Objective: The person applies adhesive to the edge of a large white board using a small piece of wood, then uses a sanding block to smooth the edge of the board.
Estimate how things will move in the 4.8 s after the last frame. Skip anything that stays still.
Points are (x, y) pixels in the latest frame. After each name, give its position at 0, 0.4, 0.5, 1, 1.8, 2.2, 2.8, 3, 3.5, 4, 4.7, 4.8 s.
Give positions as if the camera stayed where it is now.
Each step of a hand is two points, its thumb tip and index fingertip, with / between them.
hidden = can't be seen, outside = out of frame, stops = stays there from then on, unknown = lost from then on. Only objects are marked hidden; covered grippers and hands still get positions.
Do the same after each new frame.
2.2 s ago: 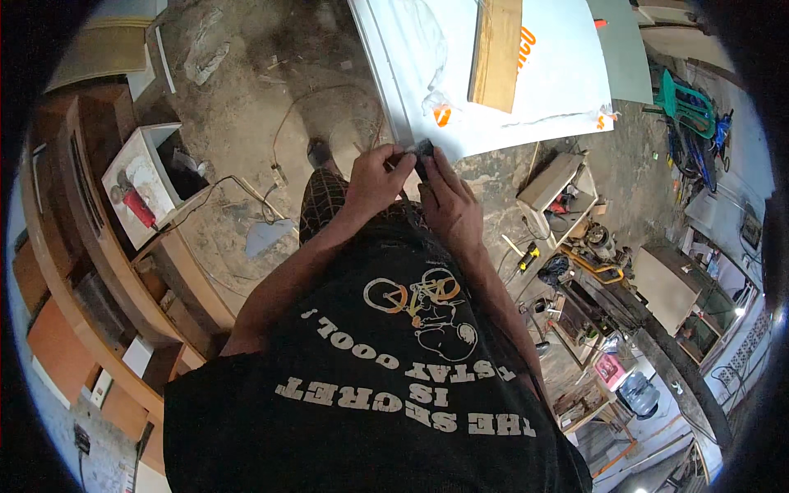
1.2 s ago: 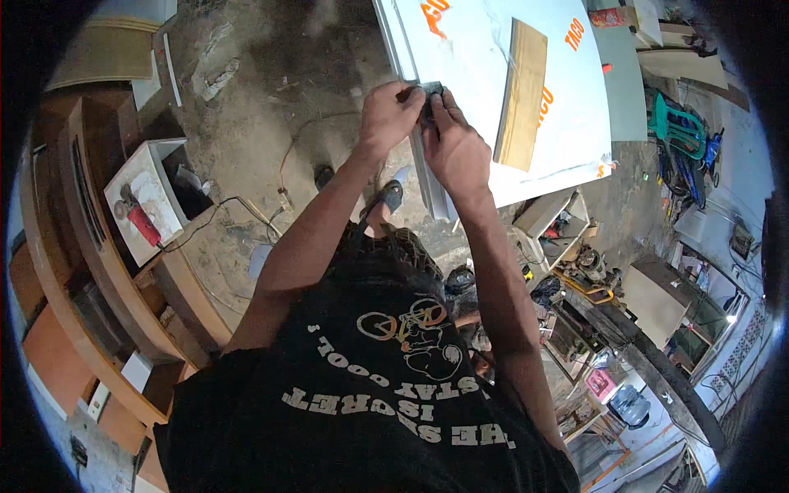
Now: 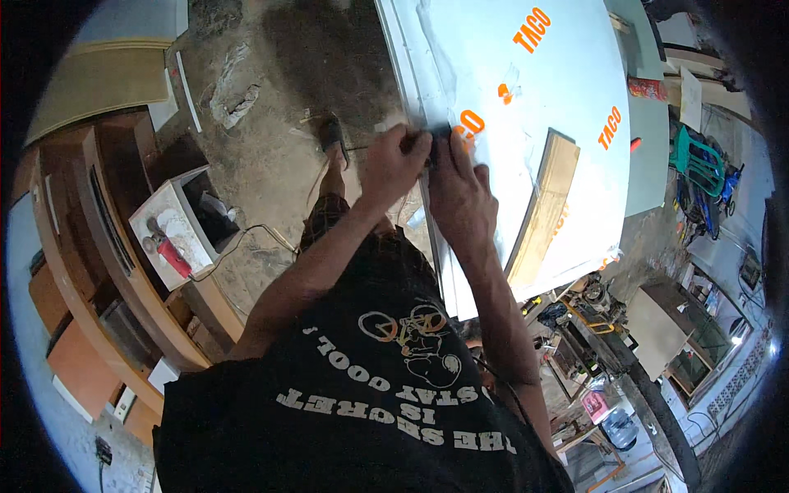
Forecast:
small dark sanding block: (439, 137) (443, 142) (441, 141) (445, 162) (443, 138) (440, 158) (441, 152) (439, 150) (438, 133) (435, 107) (436, 124) (436, 109)
left hand: (430, 132)/(422, 135) (432, 153)/(426, 154) (431, 148)/(425, 150) (431, 161)/(424, 164) (431, 145)/(425, 151) (427, 161)/(423, 165) (431, 149)/(421, 158) (427, 151)/(416, 160) (426, 138)/(415, 145) (423, 116)/(415, 125) (426, 128)/(419, 134) (421, 112)/(416, 119)
right hand: (438, 174)/(443, 138) (442, 189)/(445, 157) (443, 185)/(445, 154) (444, 204)/(451, 169) (434, 181)/(443, 149) (431, 193)/(441, 166) (436, 187)/(445, 159) (433, 186)/(441, 157) (431, 170)/(439, 137) (425, 146)/(437, 110) (428, 153)/(439, 124) (426, 149)/(436, 121)

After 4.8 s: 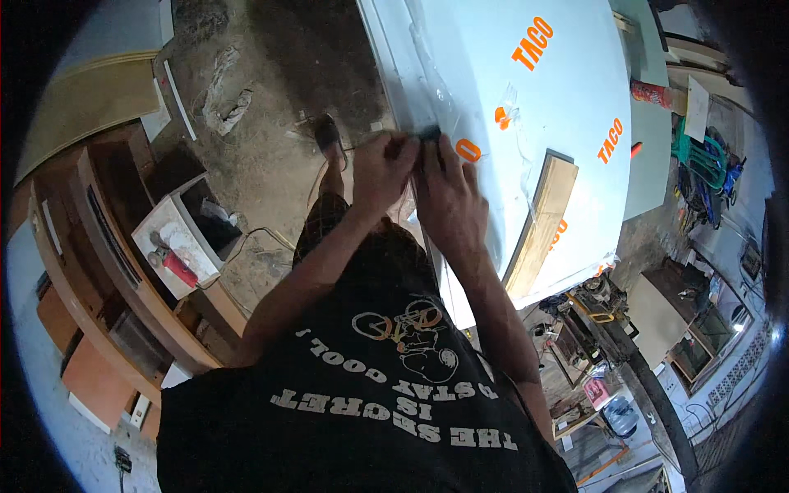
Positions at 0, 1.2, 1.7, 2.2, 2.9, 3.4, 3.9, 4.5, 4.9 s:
small dark sanding block: (429, 136) (399, 30) outside (392, 6) outside outside outside outside outside
left hand: (414, 140)/(410, 145) (388, 30)/(386, 42) outside/(379, 1) (380, 5)/(377, 14) outside outside outside outside outside
right hand: (420, 179)/(430, 149) (395, 66)/(402, 38) (390, 22)/outside (386, 37)/(391, 7) outside outside outside outside outside

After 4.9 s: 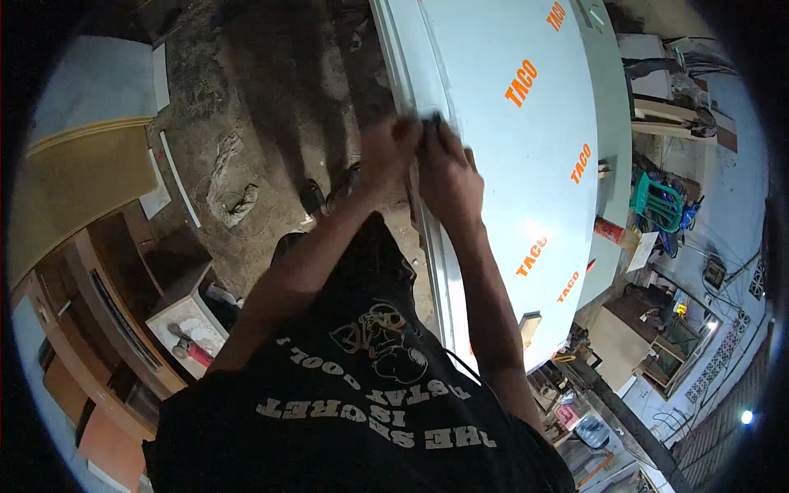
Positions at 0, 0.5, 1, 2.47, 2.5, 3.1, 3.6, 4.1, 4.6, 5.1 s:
small dark sanding block: (430, 123) (415, 75) (410, 54) (394, 10) (397, 7) outside outside outside outside outside
left hand: (423, 122)/(412, 122) (403, 77)/(396, 79) (399, 54)/(396, 59) (382, 2)/(378, 9) (384, 5)/(381, 11) outside outside outside outside outside
right hand: (424, 159)/(430, 126) (410, 118)/(416, 86) (407, 87)/(411, 61) (395, 23)/(393, 7) (398, 27)/(397, 10) outside outside outside outside outside

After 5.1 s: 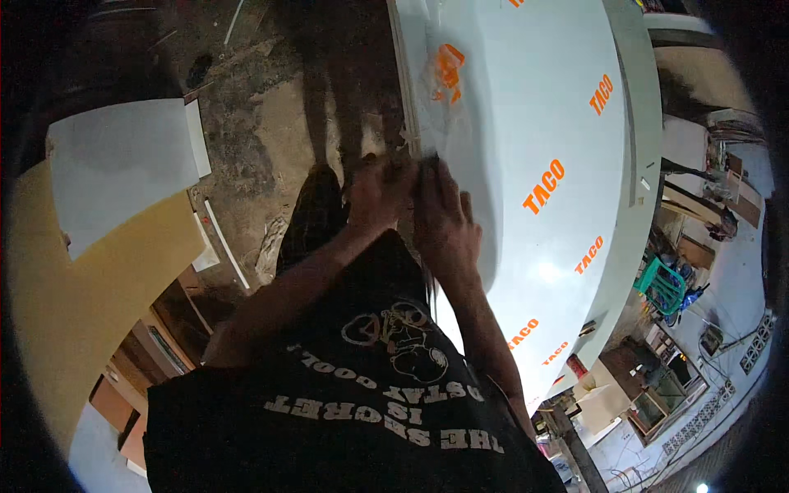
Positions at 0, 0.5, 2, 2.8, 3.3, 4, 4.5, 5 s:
small dark sanding block: (428, 164) (421, 109) (412, 22) outside outside outside outside outside
left hand: (413, 167)/(411, 167) (406, 111)/(404, 115) (397, 19)/(399, 30) outside outside outside outside outside
right hand: (422, 207)/(427, 173) (413, 154)/(422, 116) (408, 54)/(411, 21) (397, 5)/outside (401, 9)/outside outside stops

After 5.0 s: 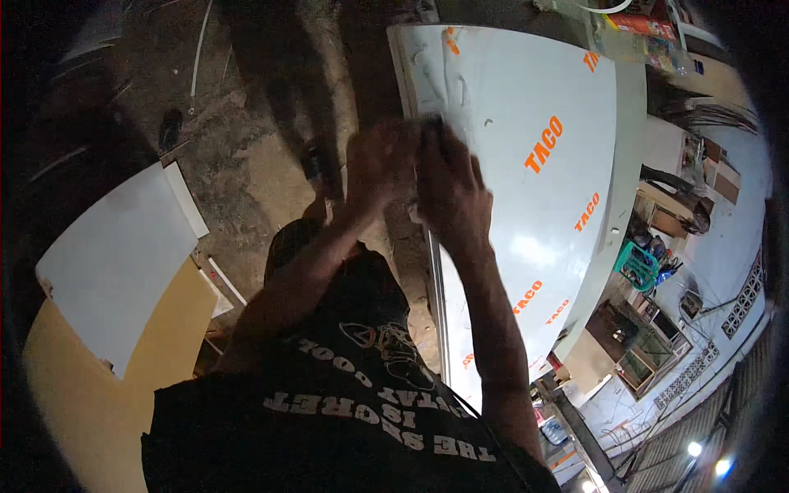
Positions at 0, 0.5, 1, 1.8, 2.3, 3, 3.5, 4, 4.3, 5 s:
small dark sanding block: (429, 124) (429, 106) (430, 162) (421, 162) (422, 121) (416, 81) (414, 68) (441, 132) (468, 184) (466, 193)
large white TACO laminate sheet: (528, 333) (528, 333) (528, 333) (528, 333) (528, 333) (528, 333) (528, 333) (524, 320) (521, 319) (514, 353)
left hand: (416, 130)/(410, 129) (414, 119)/(410, 121) (422, 164)/(413, 158) (355, 64)/(349, 63) (414, 120)/(408, 118) (411, 84)/(402, 85) (404, 58)/(400, 68) (406, 60)/(401, 45) (387, 36)/(377, 39) (383, 107)/(374, 101)
right hand: (427, 174)/(427, 130) (425, 159)/(427, 108) (425, 204)/(428, 163) (426, 200)/(426, 163) (406, 167)/(414, 121) (400, 133)/(413, 84) (390, 121)/(408, 65) (444, 163)/(451, 129) (470, 212)/(470, 187) (470, 215)/(454, 202)

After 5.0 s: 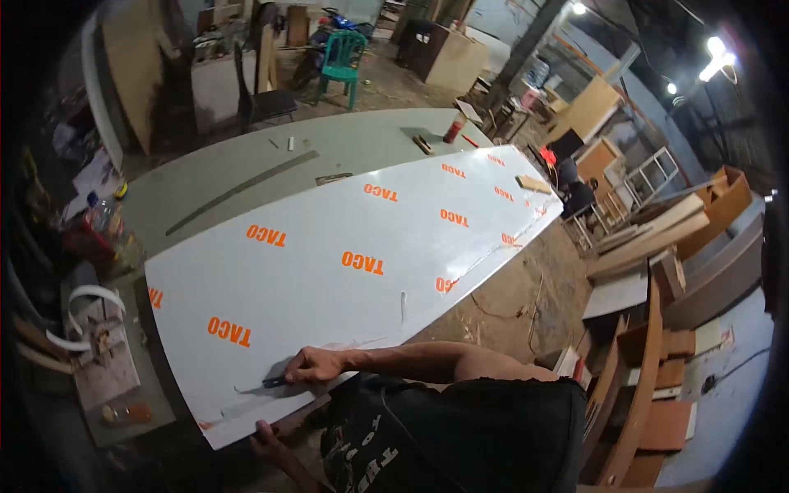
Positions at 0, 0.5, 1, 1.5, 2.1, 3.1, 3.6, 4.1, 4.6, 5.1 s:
small dark sanding block: (277, 382) (271, 386) (284, 376) (265, 410) (259, 414) (252, 416) stops
large white TACO laminate sheet: (413, 240) (381, 252) (352, 285) stops
left hand: (256, 423)/(256, 423) (280, 424)/(278, 425) (292, 408)/(290, 410) (272, 415)/(275, 411) (264, 417)/(264, 416) (256, 423)/(260, 423) stops
right hand: (288, 377)/(289, 382) (293, 381)/(290, 391) (298, 370)/(285, 378) (292, 413)/(260, 411) (282, 419)/(255, 417) (278, 417)/(252, 415) (271, 419)/(245, 416) (281, 422)/(244, 417) (286, 420)/(252, 413) (280, 427)/(244, 420)

